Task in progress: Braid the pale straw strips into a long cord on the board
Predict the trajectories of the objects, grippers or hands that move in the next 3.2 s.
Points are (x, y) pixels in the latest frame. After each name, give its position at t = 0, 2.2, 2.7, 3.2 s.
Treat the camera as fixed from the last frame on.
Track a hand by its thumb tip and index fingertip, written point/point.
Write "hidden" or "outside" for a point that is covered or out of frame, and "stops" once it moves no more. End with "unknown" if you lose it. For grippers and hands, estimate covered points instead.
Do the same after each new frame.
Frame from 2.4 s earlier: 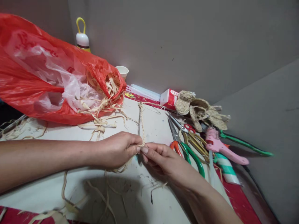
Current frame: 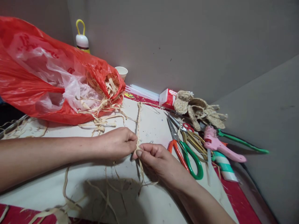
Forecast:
left hand: (136, 146)/(134, 158) (146, 150)/(142, 159) (149, 152)/(142, 163) (146, 154)/(144, 166)

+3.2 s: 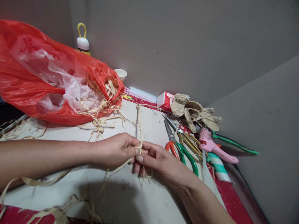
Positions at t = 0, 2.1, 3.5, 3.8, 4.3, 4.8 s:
braided pale straw cord: (141, 137) (138, 118) (138, 139) stops
left hand: (144, 154)/(141, 166) (141, 137)/(140, 139) (140, 152)/(138, 163) (148, 153)/(138, 161) (144, 151)/(138, 157) (145, 152)/(138, 156)
right hand: (135, 156)/(134, 155) (138, 150)/(140, 161) (137, 153)/(136, 165) (138, 154)/(138, 167) (151, 167)/(162, 181) (208, 120)/(204, 129)

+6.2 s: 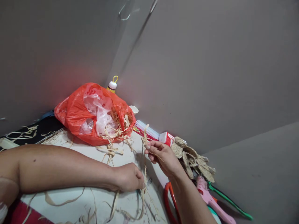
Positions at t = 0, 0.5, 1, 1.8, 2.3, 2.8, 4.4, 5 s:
loose pale straw strip: (145, 139) (133, 131) (140, 120) (156, 150) (143, 149) (170, 166) hidden hidden
right hand: (145, 145)/(147, 148) (132, 133)/(130, 135) (141, 122)/(139, 126) (157, 145)/(157, 162) (145, 145)/(141, 147) (172, 167)/(168, 173) unknown

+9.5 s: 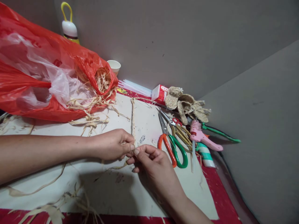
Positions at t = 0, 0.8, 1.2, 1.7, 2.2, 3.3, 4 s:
left hand: (138, 149)/(127, 157) (135, 150)/(126, 155) (145, 145)/(133, 155) (138, 147)/(135, 159) (134, 148)/(132, 159) (127, 162)/(128, 160) (135, 153)/(132, 158)
right hand: (133, 148)/(133, 156) (131, 165)/(127, 166) (140, 146)/(134, 143) (135, 148)/(138, 163) (135, 145)/(141, 161) (128, 148)/(136, 164) (133, 148)/(134, 161)

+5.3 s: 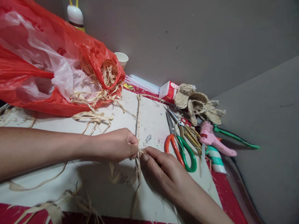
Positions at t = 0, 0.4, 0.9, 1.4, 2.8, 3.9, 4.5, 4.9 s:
left hand: (138, 153)/(134, 159) (139, 153)/(134, 159) (143, 153)/(134, 159) (147, 153)/(139, 160) (138, 155)/(132, 163) (139, 147)/(138, 147) (136, 153)/(137, 165) (140, 153)/(138, 169)
right hand: (142, 156)/(144, 167) (138, 155)/(141, 170) (141, 167)/(136, 174) unknown

